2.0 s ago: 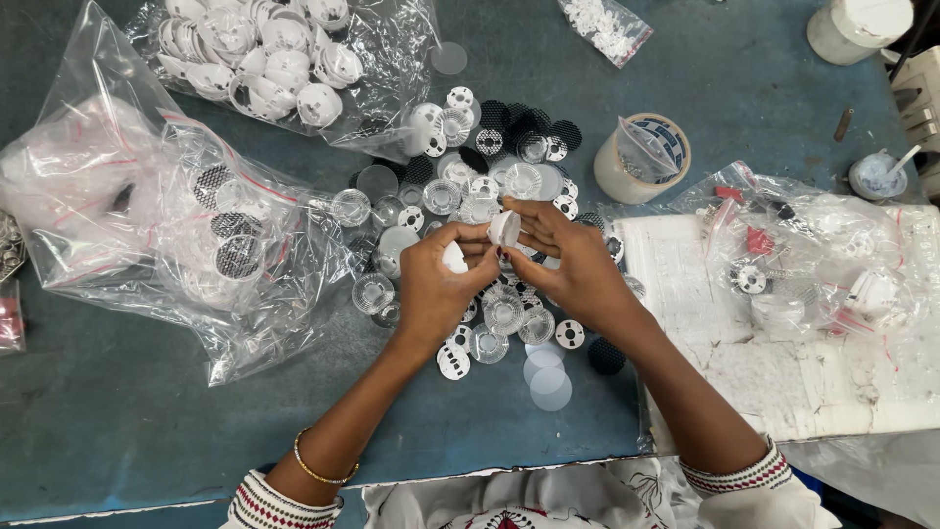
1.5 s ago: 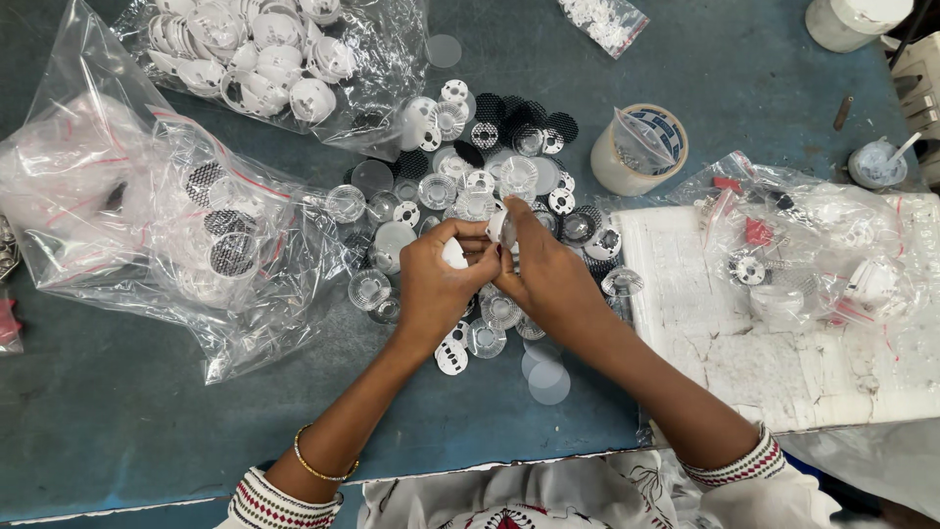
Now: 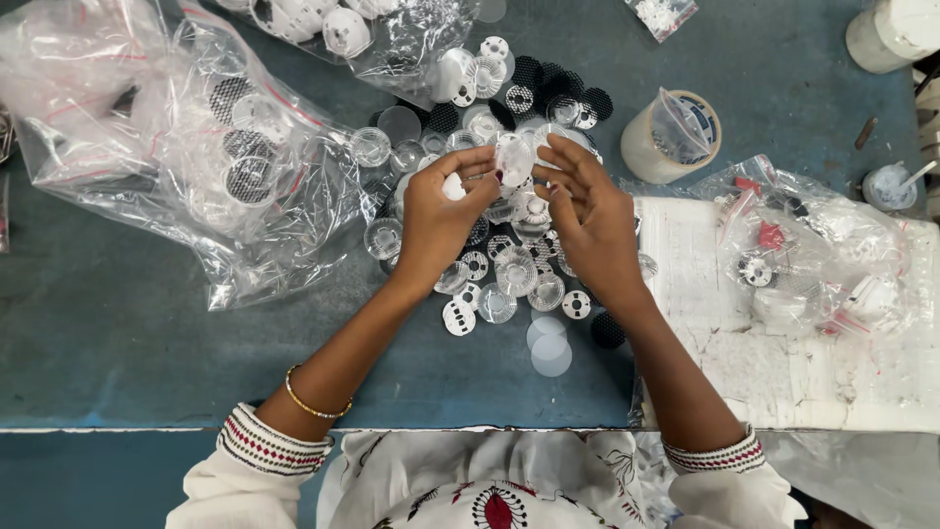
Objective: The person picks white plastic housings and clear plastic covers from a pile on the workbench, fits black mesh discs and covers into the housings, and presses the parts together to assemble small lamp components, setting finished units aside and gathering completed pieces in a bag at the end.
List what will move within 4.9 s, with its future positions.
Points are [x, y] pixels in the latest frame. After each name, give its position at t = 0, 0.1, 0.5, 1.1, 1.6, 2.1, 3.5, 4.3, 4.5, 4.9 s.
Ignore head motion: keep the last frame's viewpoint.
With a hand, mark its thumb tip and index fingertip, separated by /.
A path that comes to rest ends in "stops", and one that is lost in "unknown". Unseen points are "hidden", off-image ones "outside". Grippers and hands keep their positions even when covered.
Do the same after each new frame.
white round lamp housing with clear cover: [514, 159] [514, 156] [569, 155] [602, 123] stops
white round plastic housing: [454, 187] [456, 185] [468, 183] [476, 179] [477, 65] hidden hidden hidden hidden hidden
handful of clear plastic covers: hidden hidden hidden hidden hidden hidden hidden [530, 235] [537, 224] [562, 226]
left hand: [495, 176]/[494, 148] [496, 178]/[493, 148] [509, 171]/[527, 161] [472, 144]/[487, 154] [445, 105]/[485, 96] [390, 91]/[412, 76] [463, 252]/[464, 238] [472, 279]/[458, 241] [471, 272]/[456, 234] [465, 270]/[455, 239]
right hand: [549, 186]/[550, 135] [537, 195]/[542, 139] [554, 178]/[572, 124] [495, 219]/[492, 192] [513, 5]/[504, 25] [494, 139]/[482, 110] [605, 281]/[600, 257] [538, 251]/[507, 230] [533, 250]/[524, 206] [580, 230]/[560, 203]

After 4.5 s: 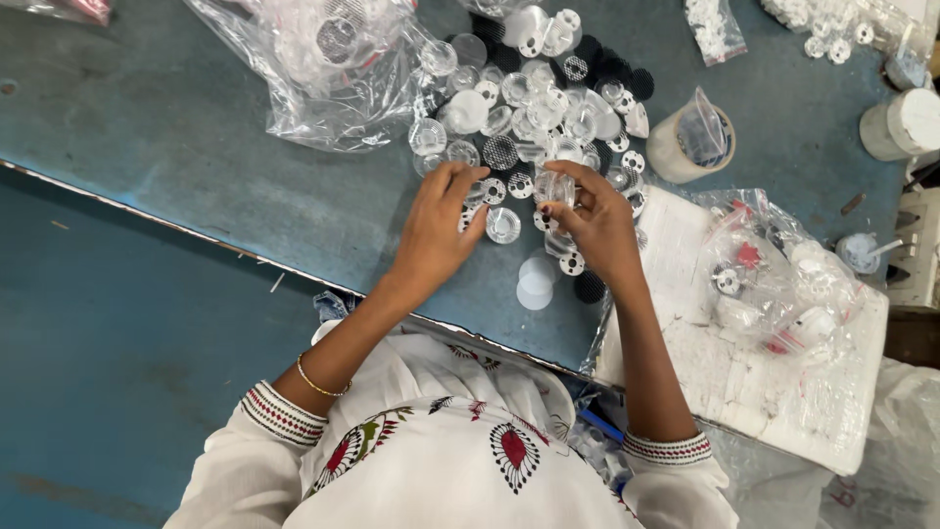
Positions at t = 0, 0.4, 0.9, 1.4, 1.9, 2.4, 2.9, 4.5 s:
handful of clear plastic covers: [554, 190] [576, 192] [507, 229] [548, 177] [491, 162] [504, 157] [517, 153] [619, 184]
left hand: [483, 211]/[483, 170] [477, 209]/[479, 178] [415, 127]/[399, 151] [457, 169]/[433, 110] [424, 139]/[406, 113] [415, 116]/[414, 126] [451, 184]/[426, 156] [619, 215]/[620, 165]
right hand: [542, 211]/[547, 170] [590, 199]/[580, 172] [501, 251]/[487, 203] [543, 169]/[534, 147] [486, 142]/[480, 125] [472, 175]/[480, 127] [513, 138]/[496, 102] [649, 173]/[632, 132]

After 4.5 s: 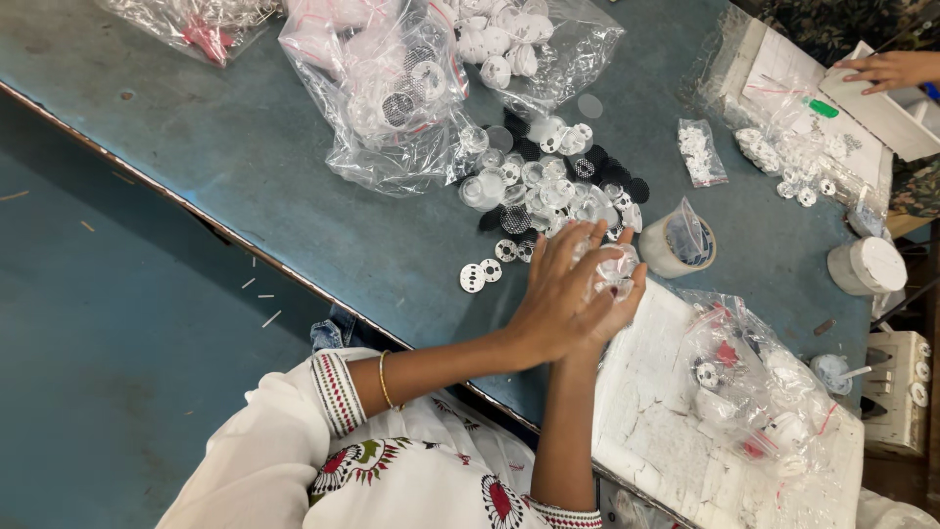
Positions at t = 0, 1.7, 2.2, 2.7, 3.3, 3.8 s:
handful of clear plastic covers: [613, 270] [608, 367] [622, 325] [660, 291] [633, 290] [629, 295]
zip bag of clear plastic parts: hidden outside outside outside [448, 38] [449, 51]
right hand: [640, 267]/[628, 230] [656, 364]/[633, 329] [671, 323]/[644, 293] [703, 284]/[673, 264] [680, 282]/[652, 257] [677, 288]/[647, 260]

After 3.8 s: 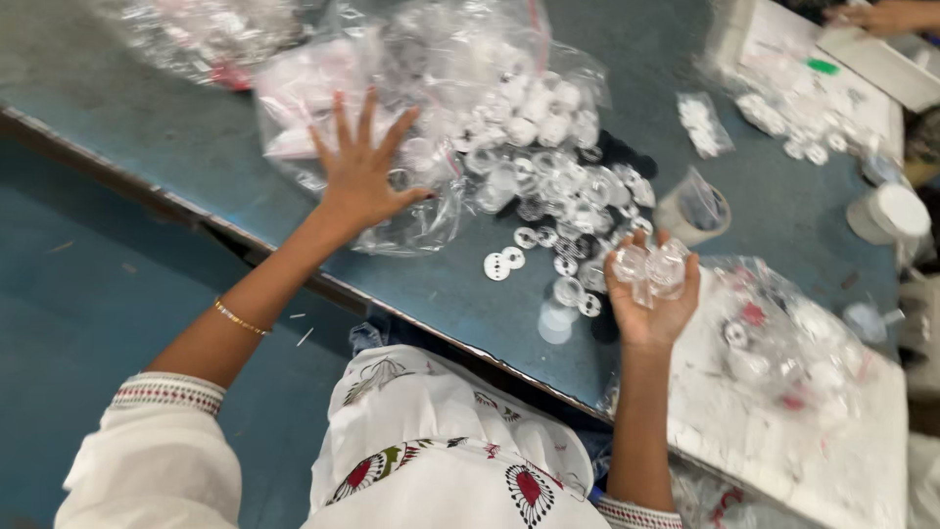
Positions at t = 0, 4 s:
handful of clear plastic covers: [649, 270] [642, 291]
left hand: [428, 198]/[412, 112] [626, 90]/[624, 48]
right hand: [696, 257]/[663, 234] [692, 280]/[660, 257]

